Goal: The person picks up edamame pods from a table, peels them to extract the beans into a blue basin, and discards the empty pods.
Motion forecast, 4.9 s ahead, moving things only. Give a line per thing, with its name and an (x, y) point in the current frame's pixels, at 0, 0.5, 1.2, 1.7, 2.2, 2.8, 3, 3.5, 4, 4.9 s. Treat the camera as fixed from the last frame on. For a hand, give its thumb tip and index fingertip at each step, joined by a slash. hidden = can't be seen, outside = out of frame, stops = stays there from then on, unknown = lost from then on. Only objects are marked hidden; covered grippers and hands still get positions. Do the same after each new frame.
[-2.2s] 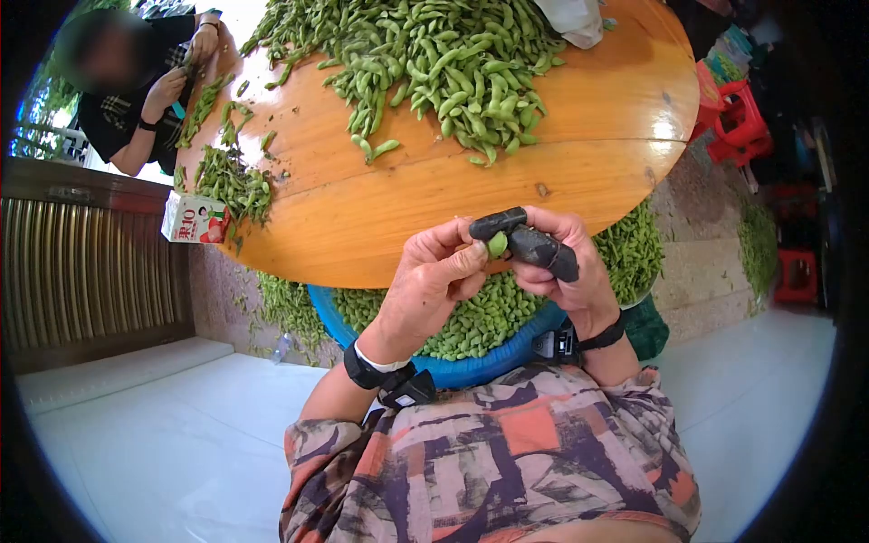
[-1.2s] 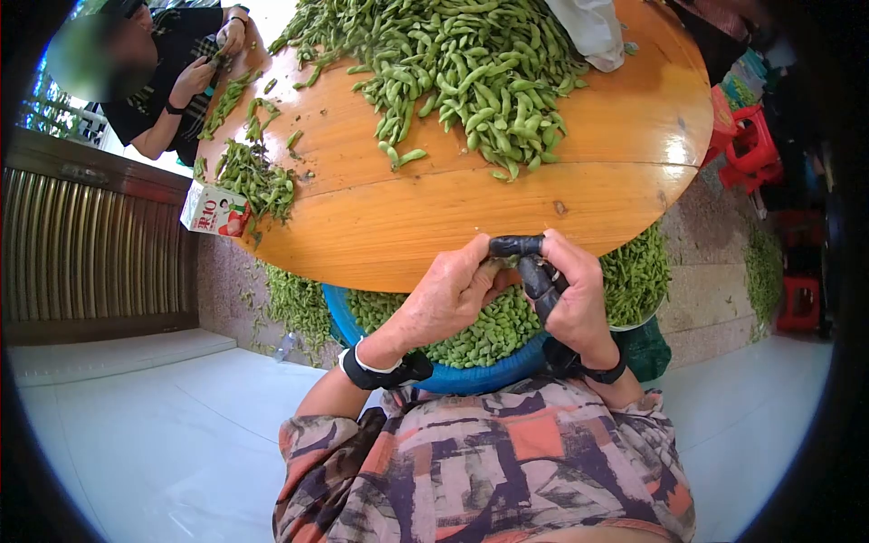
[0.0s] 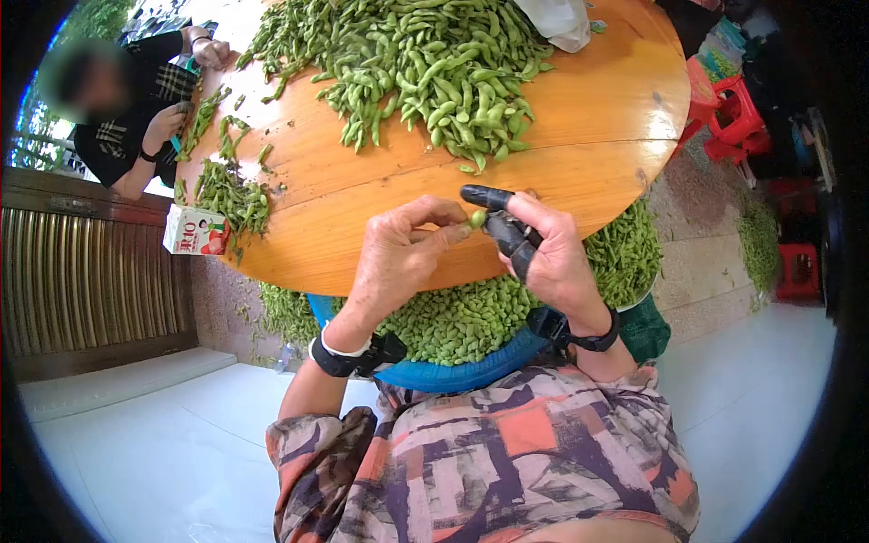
green edamame pod: (477, 219) (482, 214) (487, 219) (491, 214) (470, 228) (464, 236) (465, 237) (472, 233) (487, 234) (487, 276)
left hand: (461, 226)/(462, 217) (476, 225)/(473, 226) (488, 215)/(490, 217) (470, 211)/(486, 212) (469, 225)/(471, 218) (462, 252)/(479, 236) (469, 250)/(486, 251) (492, 260)/(506, 259) (492, 251)/(502, 251) (484, 265)/(484, 252)
right hand: (504, 233)/(478, 198) (512, 239)/(485, 199) (507, 231)/(490, 210) (526, 204)/(491, 182) (492, 229)/(476, 199) (493, 236)/(471, 206) (496, 231)/(473, 203) (504, 232)/(483, 198) (532, 260)/(513, 245) (510, 269)/(490, 248)

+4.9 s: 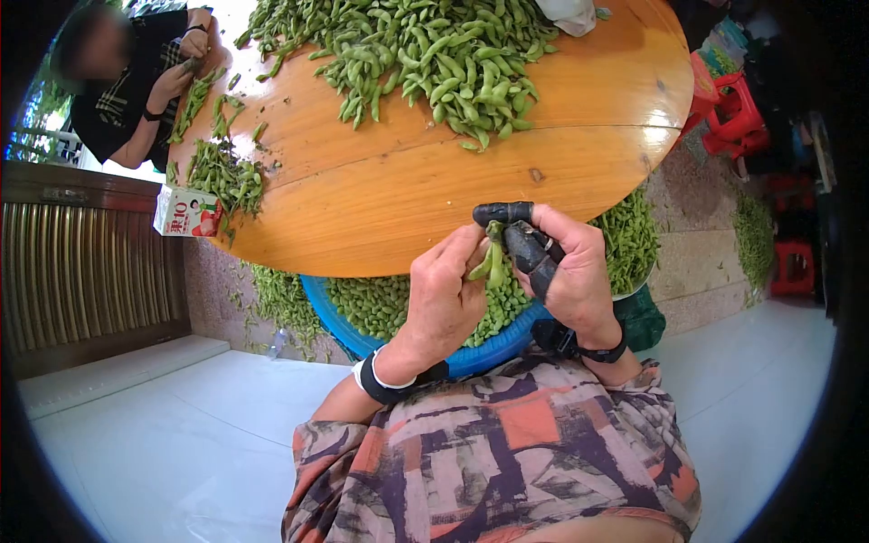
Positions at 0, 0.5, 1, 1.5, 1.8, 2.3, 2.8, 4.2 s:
green edamame pod: (492, 255) (460, 230) (454, 224) (488, 244) (471, 250) (486, 230) (590, 266) hidden
left hand: (488, 244)/(488, 231) (479, 237)/(480, 277) (479, 241)/(491, 257) (474, 236)/(461, 253) (470, 230)/(479, 232) (461, 233)/(461, 250) (480, 327)/(486, 326) (459, 237)/(460, 227)
right hand: (516, 248)/(495, 226) (510, 237)/(497, 240) (505, 245)/(490, 217) (505, 236)/(483, 208) (498, 243)/(476, 210) (496, 225)/(476, 203) (594, 241)/(576, 234) (502, 229)/(487, 226)

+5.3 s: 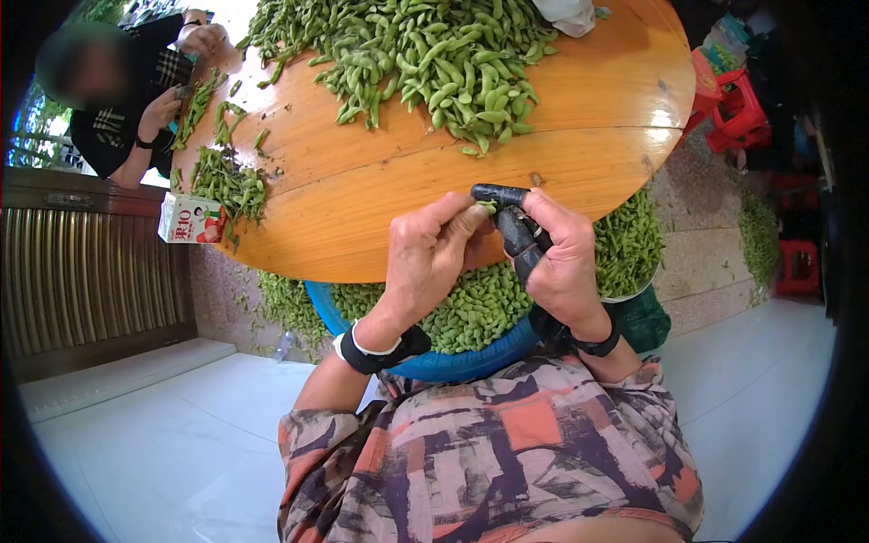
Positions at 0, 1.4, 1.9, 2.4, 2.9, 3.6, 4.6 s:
green edamame pod: hidden (372, 104) (464, 164) (504, 215) (506, 249) (490, 258) (492, 247)
left hand: (483, 211)/(479, 206) (378, 108)/(370, 103) (451, 176)/(448, 171) (490, 231)/(476, 221) (498, 258)/(485, 231) (486, 256)/(483, 238) (473, 254)/(495, 210)
right hand: (519, 240)/(498, 206) (676, 236)/(667, 211) (547, 214)/(526, 186) (526, 239)/(505, 223) (537, 240)/(519, 251) (528, 273)/(509, 252) (515, 275)/(511, 243)

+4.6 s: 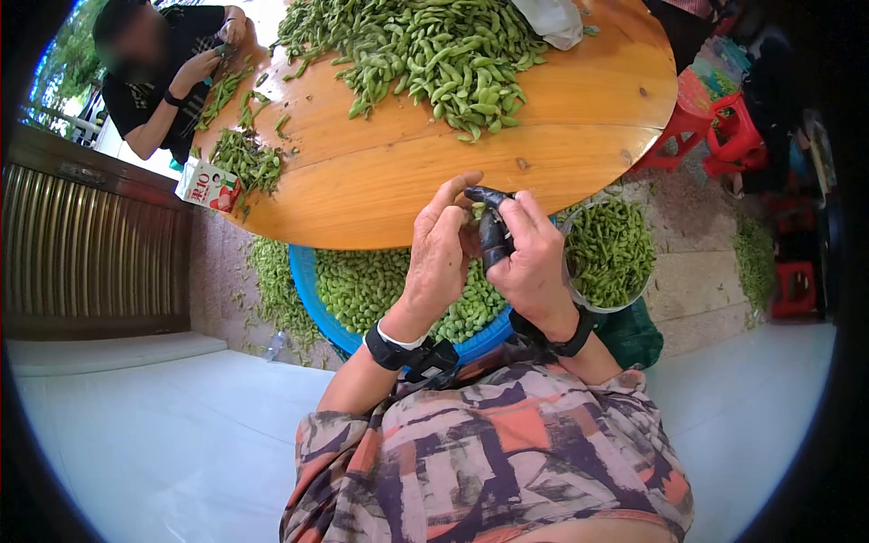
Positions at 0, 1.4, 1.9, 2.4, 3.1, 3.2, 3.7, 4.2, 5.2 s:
blue plastic basin: (405, 291) (405, 291) (405, 291) (405, 291) (405, 291) (405, 291) (431, 298) (422, 290) (453, 290)
green edamame pod: (478, 212) (487, 172) (485, 190) (486, 198) hidden hidden hidden hidden hidden
green edamame pod: hidden hidden hidden hidden hidden hidden (433, 97) (419, 122) (470, 201)
left hand: (461, 218)/(482, 182) (476, 185)/(467, 176) (484, 209)/(488, 196) (464, 215)/(493, 207) (416, 111)/(422, 99) (431, 97)/(431, 86) (435, 103)/(428, 92) (413, 128)/(415, 122) (466, 207)/(469, 200)
right hand: (499, 239)/(494, 205) (504, 187)/(493, 162) (515, 217)/(504, 172) (511, 183)/(494, 172) (553, 274)/(539, 250) (506, 281)/(493, 265) (515, 318)/(496, 300) (485, 295)/(468, 283) (534, 267)/(527, 255)

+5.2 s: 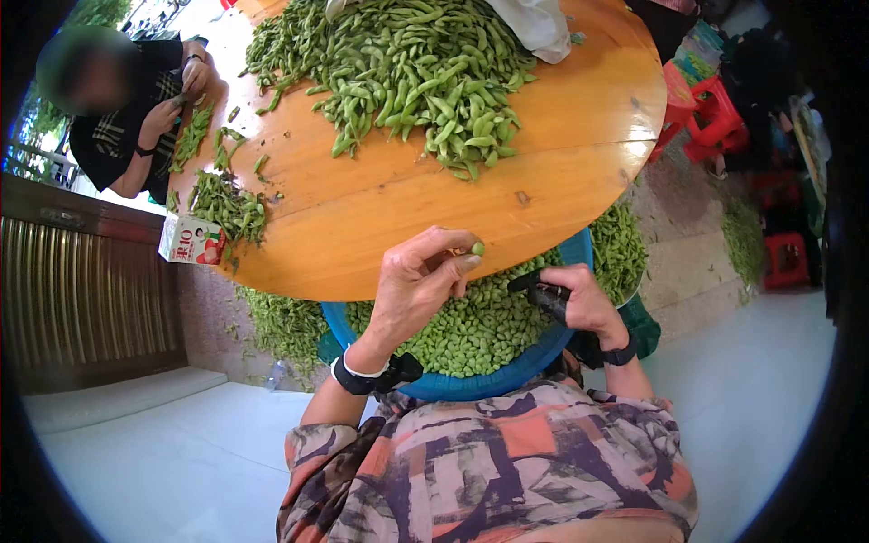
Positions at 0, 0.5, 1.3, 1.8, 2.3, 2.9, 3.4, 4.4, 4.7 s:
blue plastic basin: (459, 326) (481, 317) stops
green edamame pod: (477, 250) (492, 257) (490, 253) (497, 247) (493, 248) (572, 260) hidden hidden hidden
green edamame pod: hidden hidden hidden hidden hidden hidden (472, 118) (514, 236) (520, 231)
left hand: (473, 257)/(475, 248) (488, 265)/(482, 267) (495, 263)/(490, 255) (484, 242)/(508, 249) (491, 250)/(511, 239) (528, 301)/(542, 291) (480, 143)/(476, 134) (507, 247)/(495, 241) (519, 240)/(507, 223)
right hand: (539, 298)/(531, 286) (513, 275)/(490, 246) (514, 270)/(500, 240) (516, 257)/(504, 234) (527, 276)/(512, 236) (618, 244)/(582, 233) (649, 241)/(643, 209) (539, 237)/(521, 233) (543, 231)/(521, 222)

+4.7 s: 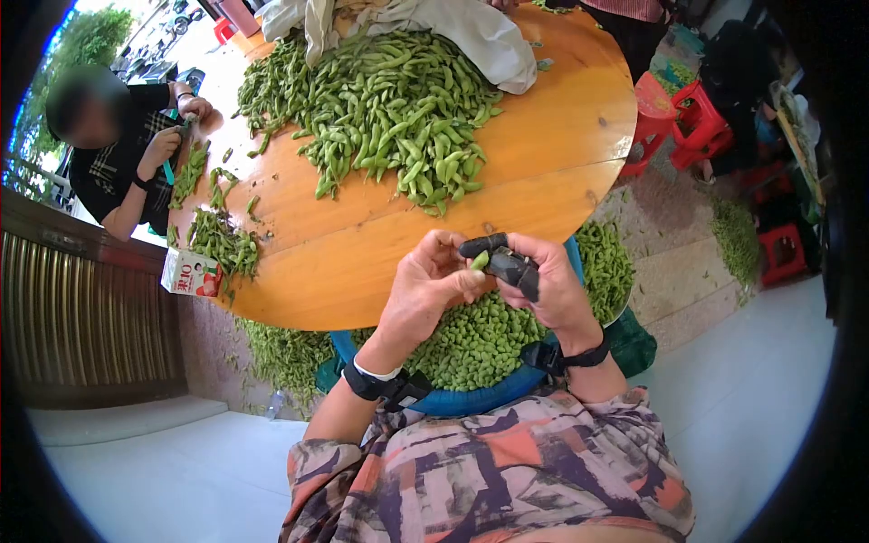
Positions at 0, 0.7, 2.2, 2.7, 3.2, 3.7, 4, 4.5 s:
green edamame pod: hidden hidden hidden (451, 191) (482, 256) (486, 271) (493, 273) (483, 283)
left hand: (479, 269)/(468, 254) (473, 255)/(485, 244) (460, 219)/(464, 209) (438, 208)/(437, 199) (473, 277)/(469, 270) (480, 288)/(469, 276) (490, 281)/(485, 266) (475, 283)/(488, 270)
right hand: (500, 260)/(480, 253) (502, 285)/(498, 257) (660, 272)/(653, 240) (570, 278)/(551, 255) (504, 268)/(483, 260) (507, 279)/(495, 283) (514, 286)/(499, 284) (511, 304)/(498, 287)

